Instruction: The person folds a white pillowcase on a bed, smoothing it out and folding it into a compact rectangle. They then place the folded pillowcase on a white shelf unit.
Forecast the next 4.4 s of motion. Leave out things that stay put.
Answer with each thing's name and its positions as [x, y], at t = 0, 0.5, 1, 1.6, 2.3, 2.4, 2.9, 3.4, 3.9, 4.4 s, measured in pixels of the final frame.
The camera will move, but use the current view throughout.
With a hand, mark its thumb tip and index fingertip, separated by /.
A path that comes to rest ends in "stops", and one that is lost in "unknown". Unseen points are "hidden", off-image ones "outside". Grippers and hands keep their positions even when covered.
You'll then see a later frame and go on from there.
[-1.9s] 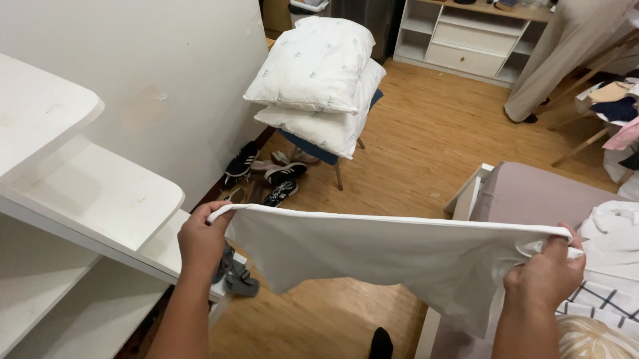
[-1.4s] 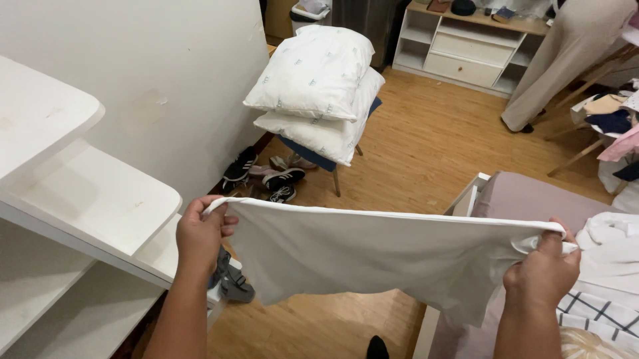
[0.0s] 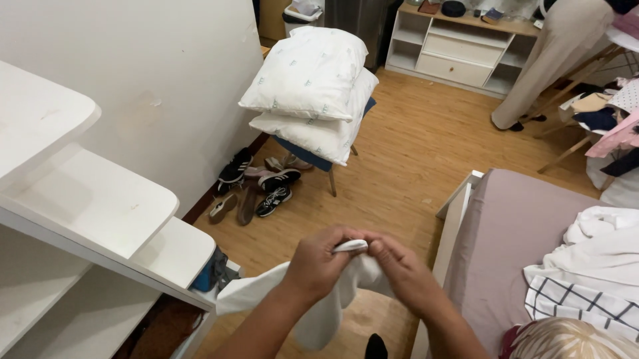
white pillowcase: [327, 304] [334, 291] [351, 270] [360, 282] [330, 273] [340, 266] [355, 264] [348, 263] [265, 291] [348, 300]
left hand: [350, 246]/[353, 237] [343, 254]/[343, 255] [341, 257]/[341, 261] [327, 268]/[325, 264] [299, 257]/[303, 246] [287, 253]/[292, 244] [298, 253]/[304, 242] [276, 235]/[282, 227] [346, 261]/[347, 251] [337, 269]/[332, 276]
right hand: [379, 244]/[365, 232] [372, 243]/[365, 241] [393, 227]/[380, 234] [419, 219]/[414, 217] [381, 236]/[380, 237] [391, 231]/[389, 233] [391, 232]/[392, 238] [407, 228]/[406, 234] [350, 269]/[349, 249] [381, 260]/[378, 249]

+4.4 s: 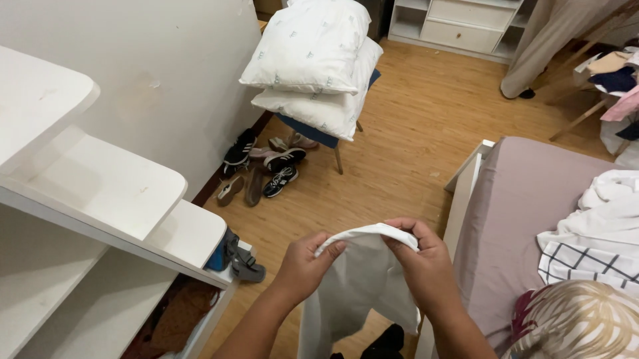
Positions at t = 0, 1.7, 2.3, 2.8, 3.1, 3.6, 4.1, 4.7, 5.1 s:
white pillowcase: [357, 279] outside outside outside outside outside outside outside outside
left hand: [346, 248]/[341, 256] [444, 256]/[451, 256] [467, 356]/[470, 355] outside outside outside outside outside outside
right hand: [391, 239]/[387, 228] outside unknown

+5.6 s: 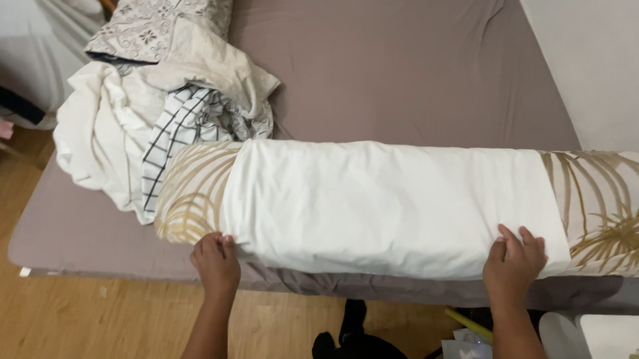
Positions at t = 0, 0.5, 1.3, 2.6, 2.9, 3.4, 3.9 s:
white pillowcase: [389, 207] [393, 211] [386, 216] [407, 219] [399, 221] [397, 198] [400, 191]
left hand: [228, 238]/[222, 245] [232, 260]/[235, 272] [230, 261]/[240, 255] [154, 237]/[171, 219] [161, 257]/[152, 243] [172, 202]/[170, 193] [231, 163]/[227, 161]
right hand: [500, 241]/[498, 232] [472, 279]/[475, 284] [526, 290]/[521, 283] outside outside outside [564, 159]/[565, 165]

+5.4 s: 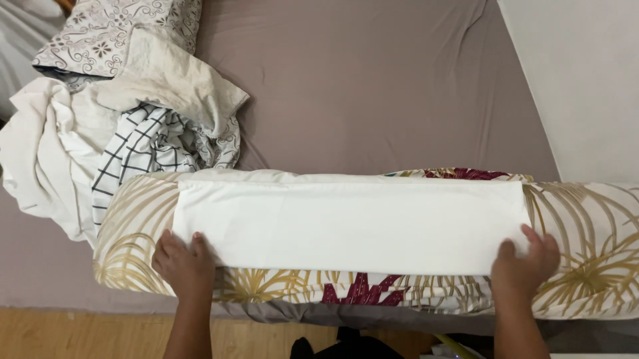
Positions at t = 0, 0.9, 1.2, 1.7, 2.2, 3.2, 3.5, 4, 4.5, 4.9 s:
white pillowcase: [354, 224] [341, 242] [337, 246] [333, 254] [342, 250] [353, 244] [352, 260] [351, 265] [350, 264] [346, 270]
left hand: [198, 236]/[166, 230] [110, 221]/[89, 207] [147, 284]/[120, 275] [204, 262]/[204, 249] [233, 192]/[228, 179] [172, 185]/[168, 171] [159, 226]/[160, 219] [209, 225]/[212, 211] [294, 243]/[286, 215] [193, 224]/[158, 227]
right hand: [498, 239]/[514, 227] [637, 278]/[636, 259] [539, 324]/[556, 314] [454, 289]/[448, 276] [453, 225]/[452, 210] [545, 204]/[566, 195] [567, 250]/[571, 240] [498, 249]/[492, 227] [412, 251]/[419, 232] [496, 248]/[546, 261]

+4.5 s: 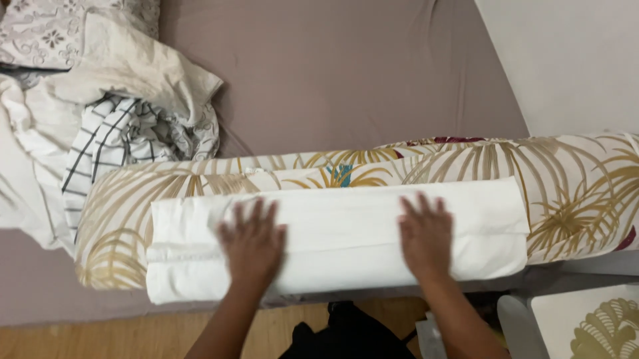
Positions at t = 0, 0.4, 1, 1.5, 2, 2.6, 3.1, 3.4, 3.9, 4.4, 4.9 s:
white pillowcase: [341, 239] [338, 246] [345, 219] [347, 220] [341, 210] [403, 207] [406, 198] [409, 198] [411, 196] [415, 200] [403, 198]
left hand: [283, 226]/[270, 200] [175, 221]/[137, 230] [164, 207]/[158, 216] [178, 233]/[167, 240] [169, 212]/[180, 211] [391, 191]/[366, 159] [292, 197]/[283, 185] [285, 205]/[267, 195] [311, 201]/[291, 183] [336, 208]/[318, 186] [313, 213]/[295, 219]
right hand: [400, 218]/[404, 199] [479, 204]/[525, 210] [523, 162]/[561, 156] [293, 254]/[298, 224] [298, 249]/[302, 215] [309, 257]/[303, 240] [360, 271]/[352, 261] [386, 182]/[397, 163] [393, 197]/[402, 169] [368, 207]/[367, 184] [370, 211]/[371, 188]

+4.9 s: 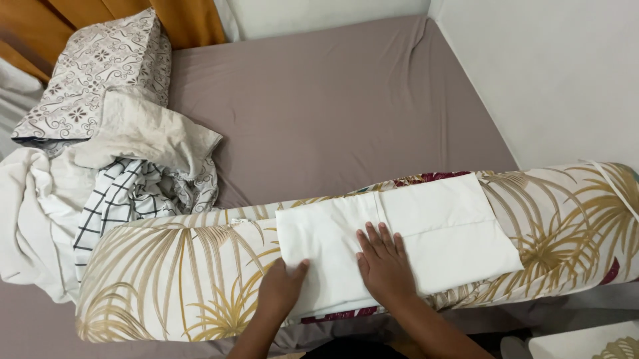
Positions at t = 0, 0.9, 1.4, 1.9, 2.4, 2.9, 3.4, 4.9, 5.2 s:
white pillowcase: [391, 241] [347, 262] [404, 259] [388, 259] [394, 260] [304, 303] outside hidden hidden
left hand: [303, 258]/[287, 264] [307, 236]/[298, 219] [375, 223]/[367, 204] [375, 244]/[362, 220] [363, 241]/[348, 238] [275, 283]/[289, 277] outside unknown
right hand: [359, 256]/[360, 231] [412, 234]/[397, 223] [448, 248]/[461, 225] [394, 247]/[400, 222] [397, 248]/[402, 222] [322, 280]/[317, 243] outside unknown

